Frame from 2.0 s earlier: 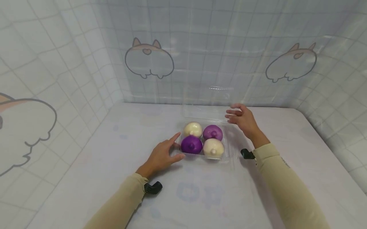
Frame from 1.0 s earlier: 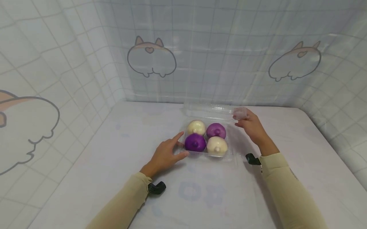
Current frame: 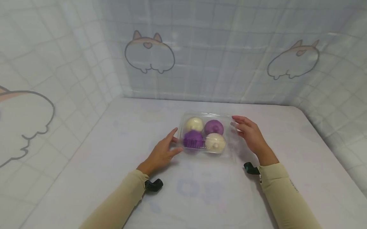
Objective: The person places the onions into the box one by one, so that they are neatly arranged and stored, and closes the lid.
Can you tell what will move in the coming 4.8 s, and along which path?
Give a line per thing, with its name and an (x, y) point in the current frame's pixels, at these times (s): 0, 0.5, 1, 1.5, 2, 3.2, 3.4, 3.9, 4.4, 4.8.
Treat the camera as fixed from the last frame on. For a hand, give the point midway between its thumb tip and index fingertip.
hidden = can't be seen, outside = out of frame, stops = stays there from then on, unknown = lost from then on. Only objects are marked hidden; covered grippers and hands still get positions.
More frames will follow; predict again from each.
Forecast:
left hand: (175, 139) (171, 138) (174, 142) (175, 143) (174, 145) stops
right hand: (230, 121) (230, 122) (231, 121) (231, 123) (231, 124) (236, 136) (235, 138) (234, 139) stops

